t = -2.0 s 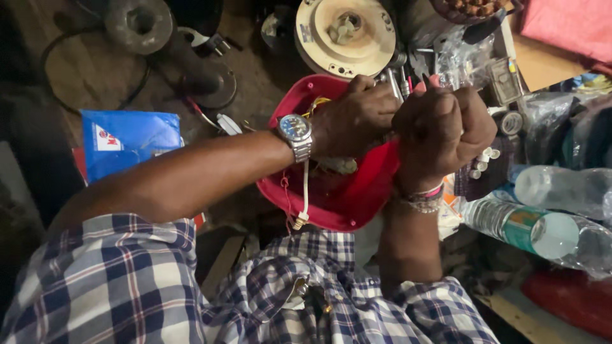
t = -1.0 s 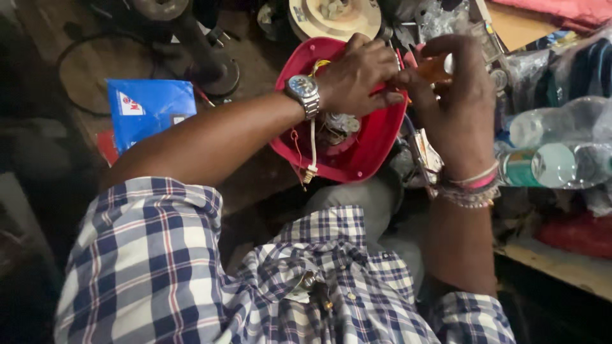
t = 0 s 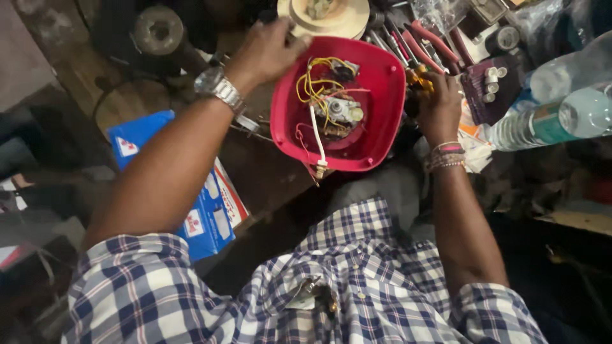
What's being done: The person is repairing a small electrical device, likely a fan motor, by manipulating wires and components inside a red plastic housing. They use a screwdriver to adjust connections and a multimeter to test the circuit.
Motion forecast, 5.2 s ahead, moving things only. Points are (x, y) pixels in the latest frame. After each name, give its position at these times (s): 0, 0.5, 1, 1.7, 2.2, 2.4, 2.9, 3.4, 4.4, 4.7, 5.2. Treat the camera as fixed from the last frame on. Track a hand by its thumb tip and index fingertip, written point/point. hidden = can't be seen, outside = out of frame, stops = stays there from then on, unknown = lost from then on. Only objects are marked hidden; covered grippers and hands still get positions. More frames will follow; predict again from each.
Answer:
red plastic motor housing: (338, 105) (341, 104) (335, 107) (339, 103) (327, 96) (331, 93) (329, 91) (331, 91) (341, 93) (344, 98) (344, 98)
amber-handled screwdriver: (419, 80) (403, 59) stops
long black-handled screwdriver: hidden (417, 85) (417, 85) (417, 85) (417, 85) (417, 85) (417, 85) (417, 85) (478, 95) (456, 166) (388, 172)
left hand: (307, 40)/(293, 31) (306, 53)/(296, 46) (298, 55)/(300, 41) (300, 53)/(305, 39) (280, 48)/(282, 35) (283, 42)/(290, 31) (281, 43)/(289, 33) (283, 44)/(287, 33) (305, 41)/(307, 26) stops
right hand: (423, 92)/(426, 75) (399, 141)/(392, 125) (377, 148)/(384, 122) (387, 139)/(380, 125) (388, 121)/(381, 116) (355, 151)/(355, 142) (362, 148)/(359, 137) (385, 138)/(390, 127) (492, 95)/(520, 82) (467, 180)/(513, 175) (387, 183)/(424, 171)

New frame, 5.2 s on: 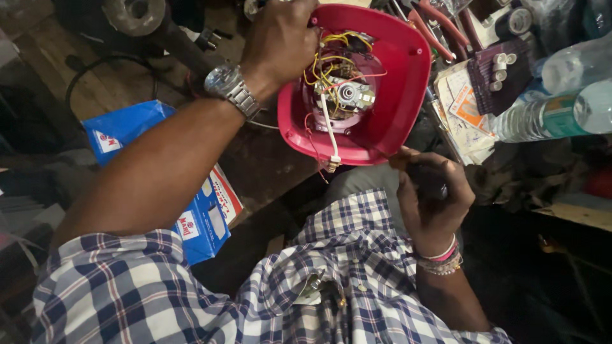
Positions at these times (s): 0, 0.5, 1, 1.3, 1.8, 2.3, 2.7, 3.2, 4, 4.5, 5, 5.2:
red plastic motor housing: (354, 86) (354, 88) (353, 88) (352, 87) (350, 87) (332, 70) (336, 72) (335, 71) (335, 68) (347, 56) (361, 74) (360, 76)
long black-handled screwdriver: (406, 166) (405, 159) (402, 159) (394, 157) (386, 157) (366, 132) (351, 123) (345, 109) (351, 106) (390, 101) (427, 136) (415, 140)
left hand: (313, 27)/(314, 11) (315, 27)/(318, 13) (315, 27)/(318, 10) (309, 26)/(316, 11) (308, 24)/(315, 8) (284, 26)/(281, 6) (282, 43)/(278, 21) (282, 40)/(279, 19) (281, 36)/(289, 31) (286, 30)/(294, 34) (307, 25)/(317, 6) (308, 26)/(320, 2)
right hand: (402, 177)/(447, 165) (398, 170)/(442, 154) (398, 170)/(442, 157) (393, 168)/(429, 154) (380, 178)/(400, 149) (369, 141)/(388, 108) (358, 135)/(382, 102) (356, 127)/(349, 96) (359, 124)/(355, 99) (399, 112)/(401, 72) (435, 140)/(472, 120) (423, 151)/(456, 131)

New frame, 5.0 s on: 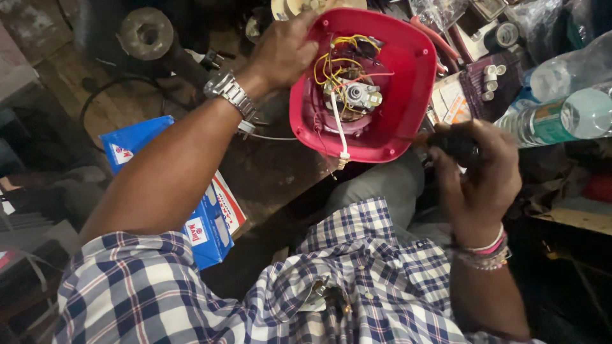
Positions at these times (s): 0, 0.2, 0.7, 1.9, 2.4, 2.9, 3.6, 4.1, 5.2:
red plastic motor housing: (363, 86) (362, 88) (365, 88) (352, 77) (353, 75) (346, 71) (350, 74) (346, 65) (341, 76)
long black-handled screwdriver: (430, 143) (419, 148) (412, 148) (368, 134) (374, 110) (374, 131) (419, 112) (435, 110) (438, 108)
left hand: (312, 42)/(320, 24) (312, 43)/(323, 21) (318, 41)/(323, 27) (300, 39)/(307, 20) (298, 38)/(302, 22) (293, 36)/(290, 15) (350, 146)/(347, 137) (358, 128)/(357, 124) (297, 32)/(294, 21)
right hand: (438, 147)/(473, 127) (427, 158)/(458, 138) (422, 165)/(433, 141) (374, 142)/(384, 113) (384, 143)/(373, 121) (373, 133)/(376, 97) (418, 119)/(434, 93) (443, 114)/(472, 92) (450, 115)/(490, 88)

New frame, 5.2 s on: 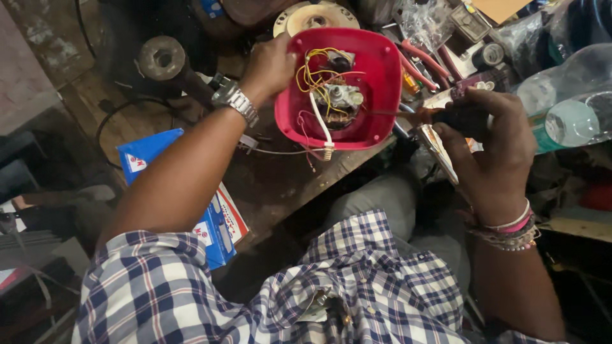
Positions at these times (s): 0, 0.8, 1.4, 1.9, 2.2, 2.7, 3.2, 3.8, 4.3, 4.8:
red plastic motor housing: (338, 90) (349, 90) (349, 94) (351, 95) (351, 94) (351, 90) stops
long black-handled screwdriver: (427, 117) (434, 75) (351, 53) (348, 55) (343, 59) (321, 54) (339, 43) (352, 48) (348, 50) (345, 53)
left hand: (297, 50)/(293, 40) (301, 54)/(298, 49) (314, 59)/(311, 52) (315, 59)/(312, 49) (313, 61)/(313, 53) (297, 61)/(298, 60) (306, 56)/(301, 51) (309, 54)/(306, 47) (309, 53)/(309, 45) (308, 56)/(304, 53)
right hand: (440, 123)/(473, 98) (453, 97)/(504, 62) (358, 48)/(372, 18) (353, 51)/(365, 25) (348, 54)/(362, 33) (320, 52)/(329, 38) (345, 45)/(352, 29) (360, 44)/(364, 28) (357, 46)/(358, 34) (349, 49)/(369, 39)

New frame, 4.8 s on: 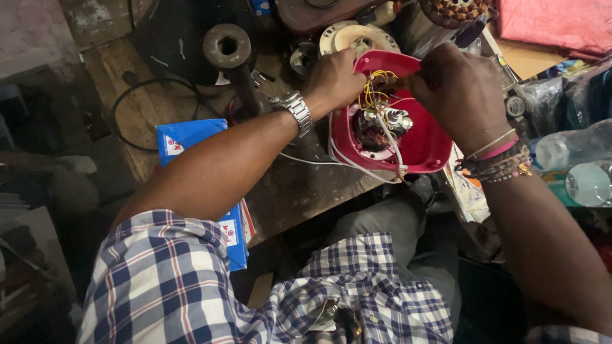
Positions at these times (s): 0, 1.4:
long black-handled screwdriver: (404, 82) (379, 66)
left hand: (357, 75)/(353, 71) (344, 76)/(348, 77)
right hand: (409, 79)/(430, 74) (378, 80)/(389, 33)

